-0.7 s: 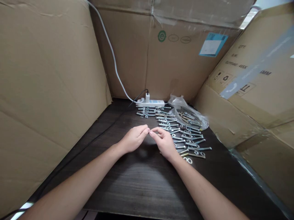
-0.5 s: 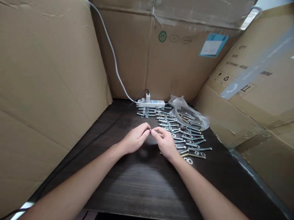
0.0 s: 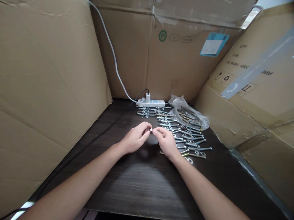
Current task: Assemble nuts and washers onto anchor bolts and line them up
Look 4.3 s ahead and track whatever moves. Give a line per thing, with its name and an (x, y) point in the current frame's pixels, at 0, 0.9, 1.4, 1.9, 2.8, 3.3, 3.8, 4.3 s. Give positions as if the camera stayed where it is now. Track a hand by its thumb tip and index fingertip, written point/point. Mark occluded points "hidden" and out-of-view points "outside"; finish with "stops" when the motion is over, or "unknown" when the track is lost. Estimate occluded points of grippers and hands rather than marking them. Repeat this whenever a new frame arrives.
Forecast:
brass-colored anchor bolt: hidden (151, 131) (150, 132) (152, 130) (158, 133) (159, 136) stops
small hex nut: (151, 130) (153, 130) (152, 130) (153, 129) (156, 126) stops
left hand: (149, 132)/(152, 131) (147, 132)/(152, 129) (150, 133)/(153, 129) (151, 133)/(153, 128) (159, 145)/(158, 124) (157, 146)/(158, 124) (158, 146)/(159, 123) (157, 148)/(159, 125)

